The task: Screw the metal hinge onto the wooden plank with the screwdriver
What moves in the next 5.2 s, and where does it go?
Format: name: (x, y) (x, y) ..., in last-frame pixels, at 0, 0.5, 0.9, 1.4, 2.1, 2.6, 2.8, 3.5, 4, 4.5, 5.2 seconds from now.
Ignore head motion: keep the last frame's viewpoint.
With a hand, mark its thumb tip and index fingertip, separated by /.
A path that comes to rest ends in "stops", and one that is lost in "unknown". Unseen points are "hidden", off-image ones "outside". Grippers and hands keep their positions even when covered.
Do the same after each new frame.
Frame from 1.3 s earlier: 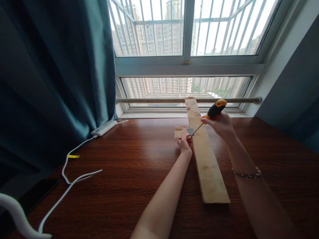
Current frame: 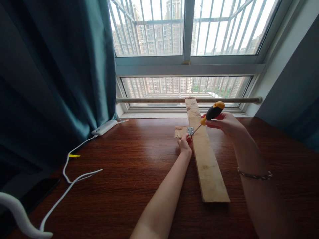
black and yellow screwdriver: (208, 117) (210, 116) (211, 116) (210, 116) (207, 117) (210, 116) (214, 113) (212, 114) (214, 115) (205, 115) (211, 115)
right hand: (205, 122)/(204, 117) (204, 116)/(210, 111) (205, 116)/(213, 113) (206, 118)/(212, 113) (201, 122)/(205, 115) (203, 114)/(210, 118) (207, 111)/(212, 116) (205, 113)/(208, 115) (209, 111)/(215, 114) (197, 118)/(200, 115) (201, 115)/(204, 116)

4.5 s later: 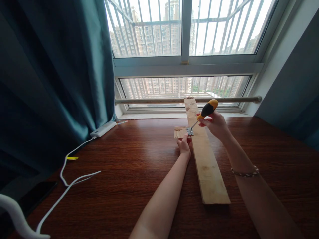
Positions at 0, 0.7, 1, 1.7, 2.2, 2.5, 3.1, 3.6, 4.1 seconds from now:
black and yellow screwdriver: (204, 114) (210, 115) (208, 114) (212, 114) (210, 114) (215, 114) (245, 147) (237, 149) (236, 151)
right hand: (196, 118)/(199, 115) (200, 114)/(203, 116) (200, 119)/(203, 115) (201, 115)/(205, 114) (199, 116)/(205, 117) (206, 111)/(211, 115) (238, 143)/(239, 145) (233, 149)/(233, 148) (231, 149)/(234, 148)

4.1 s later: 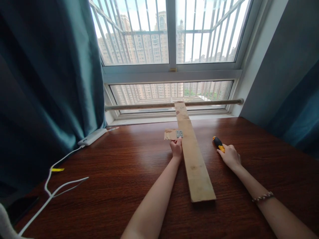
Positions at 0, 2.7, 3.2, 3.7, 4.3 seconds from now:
small wood piece with metal hinge: (172, 135) (173, 133) (175, 132) (178, 130) (186, 129)
left hand: (181, 137)/(181, 138) (171, 137)/(177, 142) unknown
right hand: (219, 149)/(221, 148) (181, 150)/(175, 142) (182, 150)/(175, 139) (182, 150)/(178, 139) (183, 149)/(181, 137)

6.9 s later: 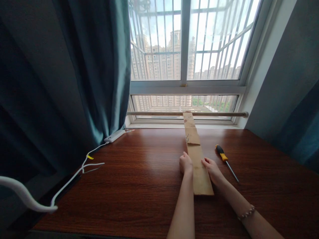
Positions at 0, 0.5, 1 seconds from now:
long wooden plank: (196, 153) (203, 150) (240, 145)
small wood piece with metal hinge: (193, 137) (199, 132) (235, 129)
left hand: (185, 152)/(190, 158) (198, 149)/(202, 152) (253, 173)/(233, 156)
right hand: (201, 160)/(198, 159) (209, 156)/(206, 153) (249, 155)/(246, 152)

